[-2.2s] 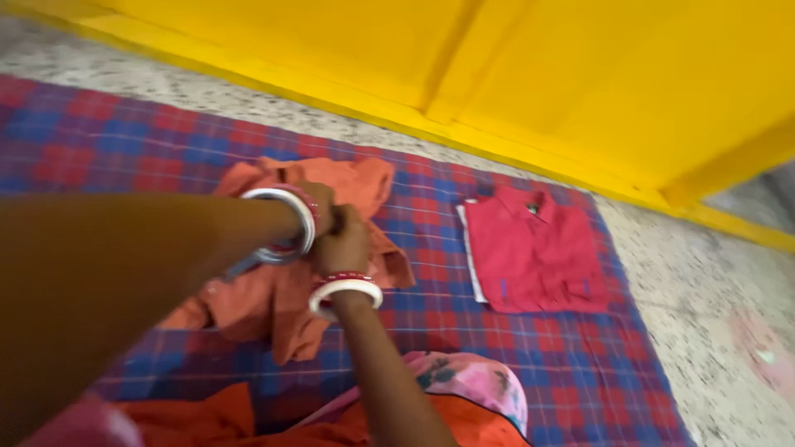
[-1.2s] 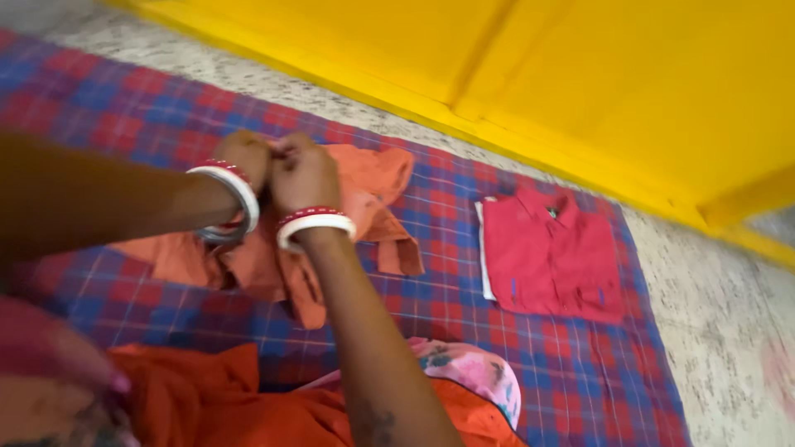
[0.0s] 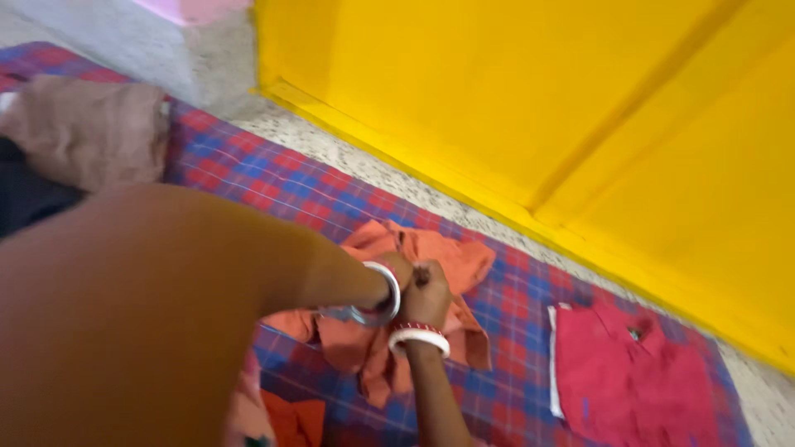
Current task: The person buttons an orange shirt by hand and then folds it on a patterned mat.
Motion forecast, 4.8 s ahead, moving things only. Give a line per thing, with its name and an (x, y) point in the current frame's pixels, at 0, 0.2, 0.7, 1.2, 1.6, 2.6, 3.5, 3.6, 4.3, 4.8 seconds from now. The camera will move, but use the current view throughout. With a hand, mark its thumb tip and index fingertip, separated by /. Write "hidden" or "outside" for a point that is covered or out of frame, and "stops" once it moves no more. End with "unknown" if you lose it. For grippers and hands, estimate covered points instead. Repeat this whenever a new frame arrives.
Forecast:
orange button-up shirt: (391, 310) (384, 314) (375, 311) (374, 315) (377, 305) (391, 311) (391, 311) (391, 313) (381, 312) (378, 308)
left hand: (389, 255)/(390, 251) (409, 256)/(410, 252) (404, 282)/(403, 275) (384, 303)/(393, 291) (388, 307)/(396, 288) (380, 263)/(385, 244) (388, 278)/(389, 247) (390, 278)/(389, 246) (381, 240)/(379, 226) (380, 232)/(385, 220)
right hand: (409, 269)/(409, 269) (418, 264)/(421, 261) (407, 303)/(410, 294) (387, 327)/(396, 317) (386, 321)/(394, 313) (396, 280)/(394, 280) (391, 290)/(397, 287) (391, 293)/(400, 288) (395, 257)/(391, 257) (390, 270)/(400, 254)

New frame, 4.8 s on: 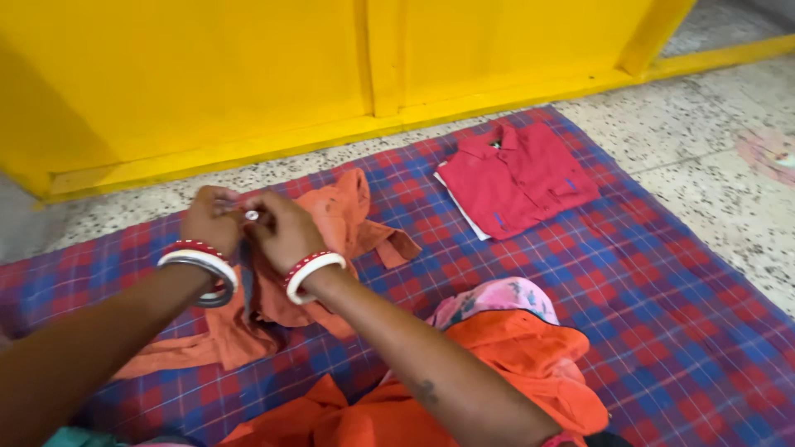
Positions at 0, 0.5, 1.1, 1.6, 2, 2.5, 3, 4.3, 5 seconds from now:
orange button-up shirt: (280, 261) (289, 266) (290, 254) (292, 262) (294, 264) (302, 259) stops
left hand: (238, 208)/(234, 195) (262, 203)/(253, 198) (271, 193)/(273, 191) (240, 244)/(241, 254) (263, 280)/(266, 285) (284, 301)/(286, 296) (301, 296)/(298, 299) (273, 275)/(275, 267) (301, 291)/(301, 301)
right hand: (252, 223)/(250, 206) (265, 212)/(265, 204) (277, 196)/(273, 193) (249, 245)/(243, 240) (263, 283)/(263, 280) (289, 303)/(284, 291) (302, 305)/(305, 297) (305, 307)/(317, 297) (319, 298)/(323, 298)

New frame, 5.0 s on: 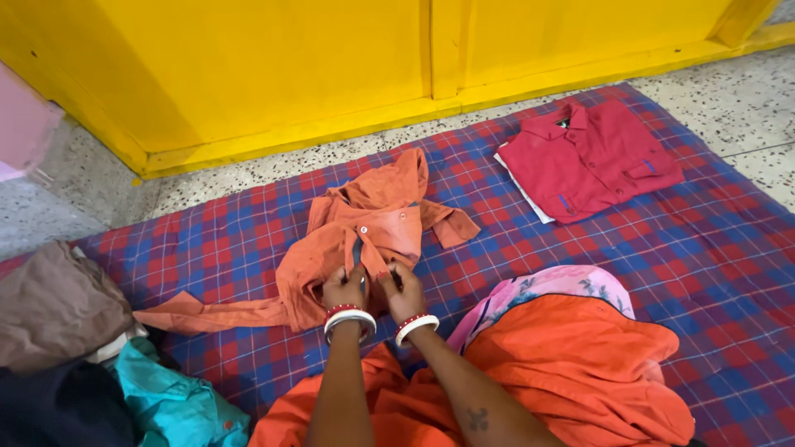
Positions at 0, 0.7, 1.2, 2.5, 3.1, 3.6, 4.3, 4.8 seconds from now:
left hand: (361, 268)/(361, 277) (369, 268)/(367, 271) (370, 275)/(360, 259) (374, 272)/(373, 275) (374, 274)/(374, 274) (374, 273)/(370, 276) (378, 272)/(376, 270) (380, 274)/(377, 273)

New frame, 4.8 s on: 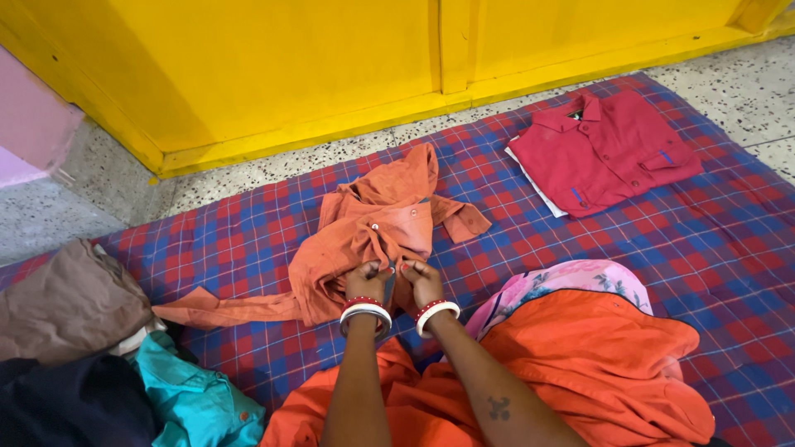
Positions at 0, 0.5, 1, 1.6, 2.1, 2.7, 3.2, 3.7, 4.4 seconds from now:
right hand: (403, 265)/(397, 268) (402, 267)/(396, 269) (403, 267)/(398, 268) (400, 272)/(394, 270) (391, 274)/(395, 271) (394, 270)/(391, 266) (394, 275)/(396, 268) (389, 277)/(392, 270) (390, 280)/(392, 273)

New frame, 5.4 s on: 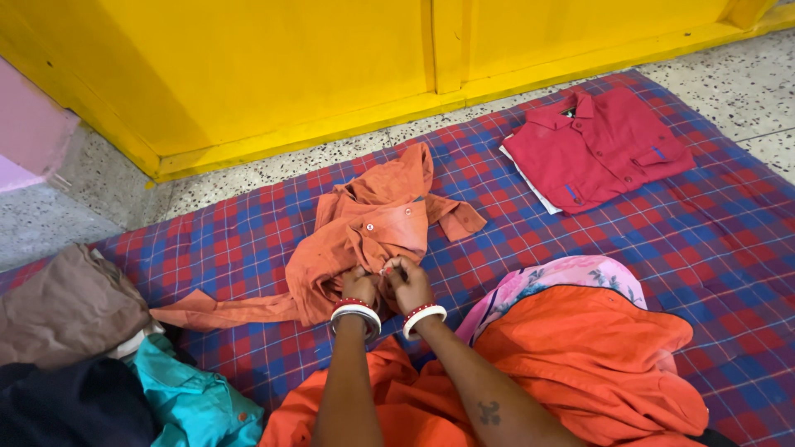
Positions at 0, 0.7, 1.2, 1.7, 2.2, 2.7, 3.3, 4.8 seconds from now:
orange button-up shirt: (366, 231) (367, 231) (367, 223) (351, 211) (360, 213) (367, 217) (365, 219) (360, 232)
left hand: (377, 277)/(381, 269) (384, 268)/(382, 270) (317, 190)/(308, 195) (280, 159)/(283, 151) (321, 164)/(295, 133) (336, 178)/(321, 143) (320, 177)/(324, 179) (346, 247)/(344, 252)
right hand: (388, 269)/(387, 270) (393, 267)/(392, 265) (336, 205)/(332, 179) (331, 200)/(321, 155) (332, 186)/(330, 158) (346, 178)/(340, 171) (345, 179)/(346, 172) (358, 263)/(350, 244)

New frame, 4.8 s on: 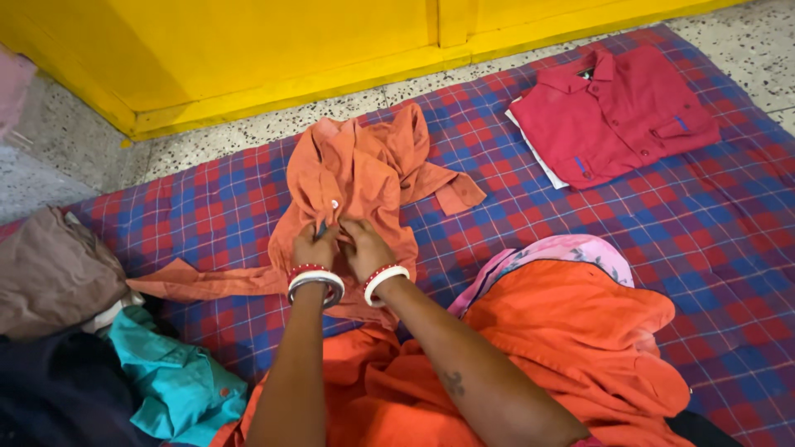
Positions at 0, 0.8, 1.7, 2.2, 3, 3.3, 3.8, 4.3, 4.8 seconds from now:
left hand: (335, 224)/(333, 229) (308, 226)/(311, 221) (317, 227)/(313, 219) (327, 227)/(328, 223) (315, 220)/(313, 219) (298, 217)/(300, 212) (305, 230)/(307, 225) (329, 234)/(328, 238) (334, 240)/(333, 244)
right hand: (347, 243)/(340, 223) (349, 218)/(338, 216) (361, 232)/(356, 221) (365, 224)/(360, 221) (327, 227)/(326, 219) (307, 225)/(306, 217) (326, 240)/(322, 226) (346, 247)/(343, 235) (353, 245)/(353, 232)

